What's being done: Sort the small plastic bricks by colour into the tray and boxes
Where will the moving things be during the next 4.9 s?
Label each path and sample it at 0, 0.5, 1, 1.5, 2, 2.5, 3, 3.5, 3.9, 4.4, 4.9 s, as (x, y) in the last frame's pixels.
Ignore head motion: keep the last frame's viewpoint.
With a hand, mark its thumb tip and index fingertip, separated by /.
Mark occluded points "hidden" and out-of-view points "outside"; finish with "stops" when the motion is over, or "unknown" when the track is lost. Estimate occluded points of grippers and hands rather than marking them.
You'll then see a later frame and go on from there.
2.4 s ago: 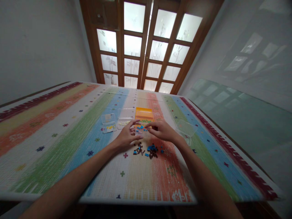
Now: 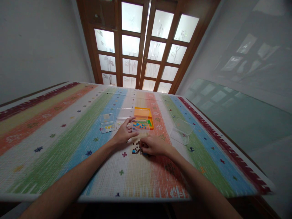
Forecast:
right hand: (144, 149)/(141, 150) (146, 148)/(141, 150) (143, 147)/(142, 147) (144, 148)/(142, 149) (142, 131)/(141, 132) (142, 128)/(139, 128) (138, 150)/(135, 152) (136, 152)/(135, 152) stops

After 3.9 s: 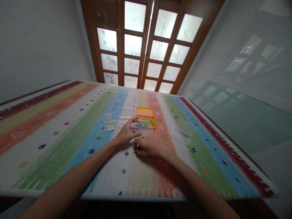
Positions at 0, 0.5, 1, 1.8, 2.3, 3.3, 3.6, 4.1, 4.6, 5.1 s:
small blue brick: (136, 148) hidden hidden hidden hidden (144, 128) hidden hidden hidden hidden
right hand: (138, 150)/(136, 149) (138, 149)/(136, 150) (138, 150)/(136, 150) (137, 150)/(136, 149) (138, 149)/(136, 150) (143, 132)/(143, 130) (143, 132)/(143, 132) (146, 130)/(145, 130) (146, 130)/(142, 131) (145, 130)/(142, 130)

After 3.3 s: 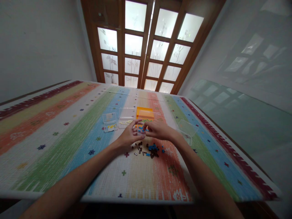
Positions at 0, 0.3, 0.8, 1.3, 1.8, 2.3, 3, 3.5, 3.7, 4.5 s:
right hand: (144, 132)/(144, 131) (144, 133)/(144, 133) (147, 131)/(145, 131) (146, 131)/(143, 131) (145, 131)/(142, 131) (150, 132)/(149, 132) (154, 146)/(151, 147) (154, 143)/(151, 144) (155, 132)/(153, 133) (155, 131)/(152, 131)

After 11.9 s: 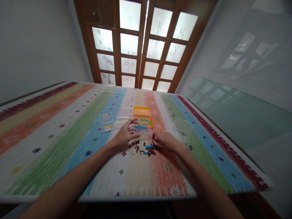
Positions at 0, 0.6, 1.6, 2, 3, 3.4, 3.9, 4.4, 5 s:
tiny blue brick: hidden (160, 149) (160, 149) (160, 149) (160, 151) (157, 144) (156, 132) (148, 129) hidden
right hand: (153, 141)/(153, 140) (153, 131)/(151, 130) (148, 131)/(145, 132) (158, 140)/(157, 142) (160, 151)/(158, 151) (157, 147)/(156, 147) (156, 133)/(156, 135) (148, 131)/(148, 131) (162, 142)/(161, 144)

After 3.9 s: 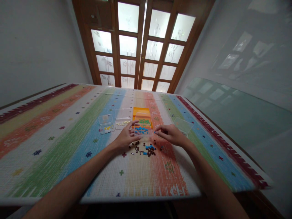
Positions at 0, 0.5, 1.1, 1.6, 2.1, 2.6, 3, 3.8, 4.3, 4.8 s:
tiny blue brick: (155, 132) (147, 130) hidden hidden hidden hidden hidden hidden hidden hidden
right hand: (155, 134)/(155, 135) (148, 131)/(147, 132) (162, 142)/(161, 144) (164, 147)/(163, 150) (153, 133)/(152, 134) (151, 132)/(149, 133) (154, 135)/(152, 136) (148, 138)/(149, 135) (155, 147)/(155, 147) (155, 146)/(155, 148)

